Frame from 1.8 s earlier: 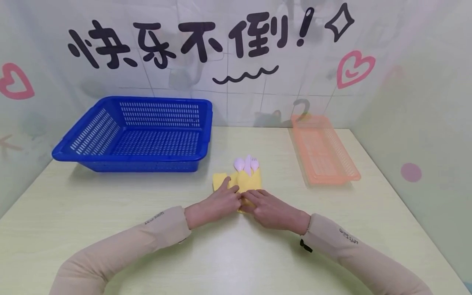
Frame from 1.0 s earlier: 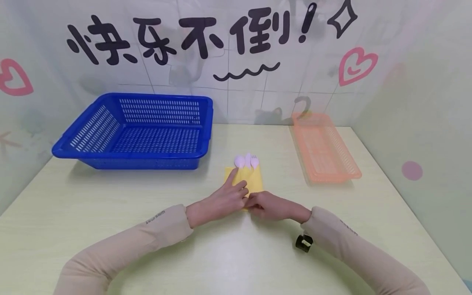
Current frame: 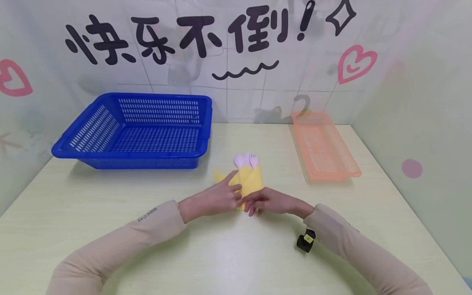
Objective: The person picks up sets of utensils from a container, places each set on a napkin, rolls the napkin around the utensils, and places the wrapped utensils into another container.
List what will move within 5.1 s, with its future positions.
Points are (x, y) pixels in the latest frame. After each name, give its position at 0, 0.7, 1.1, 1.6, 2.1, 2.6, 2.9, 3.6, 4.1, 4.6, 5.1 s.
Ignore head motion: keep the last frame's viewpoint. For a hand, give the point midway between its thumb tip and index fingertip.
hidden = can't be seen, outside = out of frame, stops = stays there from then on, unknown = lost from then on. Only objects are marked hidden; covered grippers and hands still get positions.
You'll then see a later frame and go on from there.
left hand: (231, 200) (228, 197) (236, 189) (245, 187) (229, 198) (230, 203) (230, 205) (231, 207) unknown
right hand: (240, 204) (240, 206) (238, 209) (237, 204) (239, 201) (241, 198) (242, 199) (255, 200) (255, 203) stops

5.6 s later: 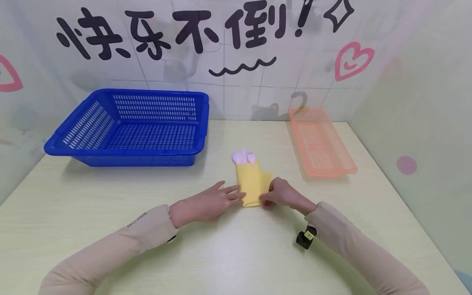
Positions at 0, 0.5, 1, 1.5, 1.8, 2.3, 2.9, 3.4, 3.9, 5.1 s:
yellow napkin bundle with pink plastic utensils: (250, 179) (250, 179) (250, 179) (251, 178) (251, 179) (251, 179) (250, 179) (251, 179) (250, 179) (250, 162)
left hand: (226, 205) (226, 207) (229, 203) (234, 205) (239, 202) (238, 191) (239, 182) (239, 183) (240, 184) (242, 163)
right hand: (255, 202) (255, 201) (255, 201) (256, 201) (256, 198) (255, 190) (252, 188) (251, 189) (250, 188) (247, 168)

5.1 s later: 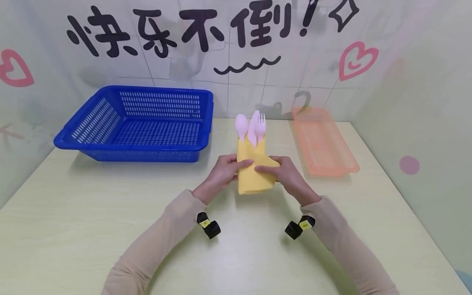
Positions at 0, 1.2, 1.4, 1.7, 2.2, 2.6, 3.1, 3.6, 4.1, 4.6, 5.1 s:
yellow napkin bundle with pink plastic utensils: (253, 160) (246, 142) (246, 141) (246, 141) (246, 144) (244, 142) (245, 144) (245, 144) (245, 140) stops
left hand: (245, 160) (244, 153) (244, 152) (244, 152) (243, 155) (241, 152) (243, 155) (243, 156) (246, 150) stops
right hand: (250, 166) (252, 157) (251, 159) (252, 157) (254, 151) (250, 163) (253, 153) (258, 151) (250, 152) stops

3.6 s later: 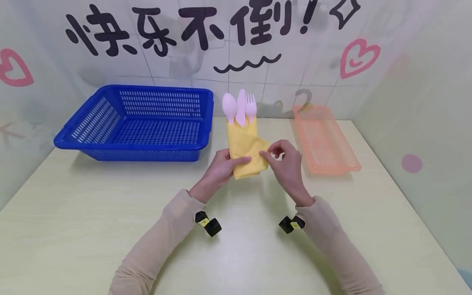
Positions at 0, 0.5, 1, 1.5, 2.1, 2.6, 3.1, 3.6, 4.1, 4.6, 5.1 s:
yellow napkin bundle with pink plastic utensils: (245, 143) (245, 139) (245, 140) (246, 139) (245, 137) (245, 138) (245, 140) (243, 141) (226, 138) (196, 119) (173, 100)
left hand: (243, 155) (246, 149) (246, 150) (245, 151) (243, 150) (242, 150) (242, 151) (237, 151) (220, 146) (190, 126) (165, 105)
right hand: (258, 150) (250, 152) (252, 148) (252, 149) (249, 149) (248, 149) (244, 149) (242, 152) (227, 147) (200, 127) (177, 106)

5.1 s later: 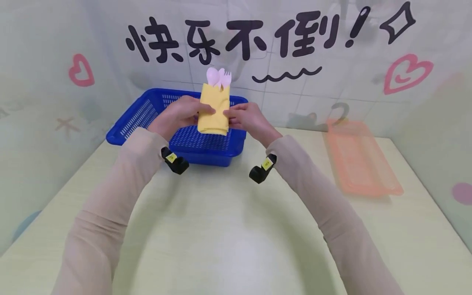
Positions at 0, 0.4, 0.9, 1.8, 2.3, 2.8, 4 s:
yellow napkin bundle with pink plastic utensils: (215, 106) (208, 111) (208, 117) (212, 134) (211, 139) (210, 144) hidden
left hand: (207, 110) (200, 113) (200, 117) (206, 132) (206, 139) (208, 141) unknown
right hand: (219, 112) (210, 116) (210, 120) (211, 133) (212, 135) (210, 137) unknown

